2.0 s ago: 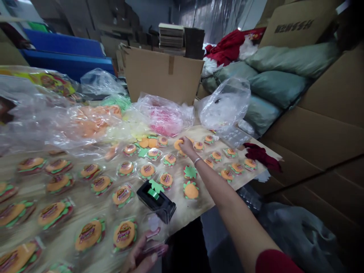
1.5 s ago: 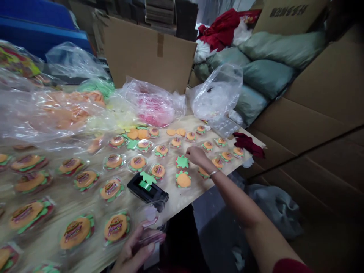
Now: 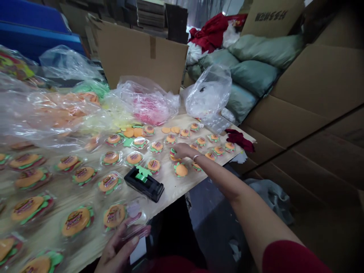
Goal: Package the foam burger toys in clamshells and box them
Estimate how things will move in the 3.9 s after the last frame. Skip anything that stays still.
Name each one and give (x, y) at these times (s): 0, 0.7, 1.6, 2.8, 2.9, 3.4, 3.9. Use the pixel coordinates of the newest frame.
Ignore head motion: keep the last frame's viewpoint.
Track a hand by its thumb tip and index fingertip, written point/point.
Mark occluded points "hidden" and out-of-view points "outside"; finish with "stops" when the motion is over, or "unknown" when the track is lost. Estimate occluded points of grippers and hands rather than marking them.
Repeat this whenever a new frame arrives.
clear plastic clamshell: (142, 220) (138, 225) (158, 193) (121, 208) (118, 208) (114, 219) (95, 229)
foam burger stack with green lettuce: (174, 156) (172, 158) (178, 147) (133, 214) (129, 218) (123, 228) (98, 242)
right hand: (176, 157)/(177, 155) (175, 161)/(173, 157) (179, 149)/(182, 150) (145, 206)/(142, 198) (142, 212)/(134, 204) (137, 213)/(132, 212) (123, 204)/(125, 196)

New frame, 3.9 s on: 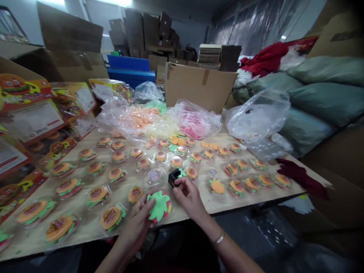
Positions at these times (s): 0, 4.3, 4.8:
clear plastic clamshell: (158, 197) hidden outside
foam burger stack with green lettuce: (159, 206) hidden outside

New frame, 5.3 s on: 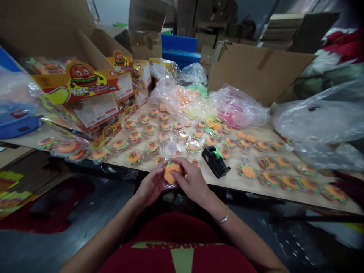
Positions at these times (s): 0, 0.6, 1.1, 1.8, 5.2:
clear plastic clamshell: (172, 165) (179, 167) (183, 173) (182, 207) (207, 152)
foam burger stack with green lettuce: (172, 177) (178, 176) (182, 180) (181, 215) (207, 154)
orange foam bun: (172, 172) (178, 174) (182, 177) (181, 212) (205, 151)
left hand: (165, 170)/(171, 161) (177, 170)/(176, 162) (182, 173)/(180, 167) (173, 203)/(178, 186) (204, 164)/(213, 163)
right hand: (173, 173)/(169, 163) (187, 170)/(191, 160) (194, 182)/(196, 167) (197, 216)/(188, 188) (267, 149)/(257, 148)

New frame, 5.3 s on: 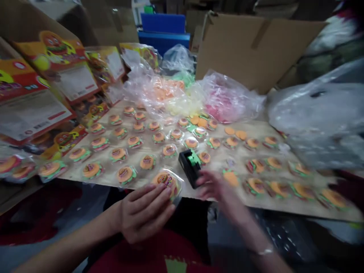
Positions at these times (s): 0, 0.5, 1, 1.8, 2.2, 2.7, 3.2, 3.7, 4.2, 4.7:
clear plastic clamshell: (167, 186) (146, 234) (136, 264) (147, 259) (146, 271) outside outside outside (145, 272) (147, 234)
foam burger stack with green lettuce: (167, 187) (146, 236) (136, 263) (148, 253) (148, 262) (144, 271) (143, 272) (145, 267) (144, 261) (148, 230)
orange foam bun: (166, 184) (146, 232) (134, 270) (146, 264) outside outside outside outside outside (146, 236)
left hand: (159, 210)/(172, 207) (140, 272)/outside (134, 245)/(138, 244) (136, 245)/(140, 242) (136, 257)/(139, 257) (137, 261)/(141, 260) (138, 262)/(141, 263) (140, 257)/(140, 255) (142, 248)/(139, 252) (149, 239)/(152, 219)
right hand: (223, 176)/(209, 173) (161, 220)/(165, 228) (154, 248)/(157, 254) (163, 252)/(164, 246) (163, 254)/(164, 260) (148, 265)/(144, 266) (145, 269)/(144, 269) (144, 266)/(144, 261) (146, 253)/(143, 253) (156, 216)/(157, 217)

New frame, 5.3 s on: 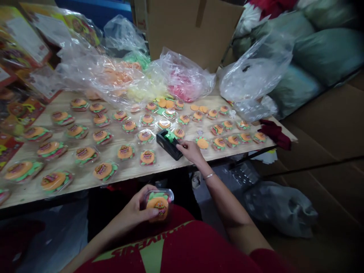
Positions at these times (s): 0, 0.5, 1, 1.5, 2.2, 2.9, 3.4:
clear plastic clamshell: (158, 206) (154, 182) (152, 167) (147, 166) (168, 167) (194, 152) (194, 148)
foam burger stack with green lettuce: (158, 202) (154, 183) (152, 169) (147, 168) (168, 168) (194, 153) (194, 149)
orange foam bun: (158, 209) (153, 180) (151, 166) (146, 166) (168, 166) (194, 151) (194, 147)
left hand: (159, 211)/(158, 196) (154, 176)/(152, 171) (152, 162)/(146, 158) (148, 163)/(140, 158) (168, 163)/(164, 161) (197, 166)/(194, 162) (195, 157)/(190, 155)
right hand: (178, 145)/(181, 148) (183, 153)/(185, 157) (163, 179)/(164, 184) (162, 178)/(162, 181) (172, 176)/(169, 185) (211, 145)/(208, 148) (204, 139)/(201, 142)

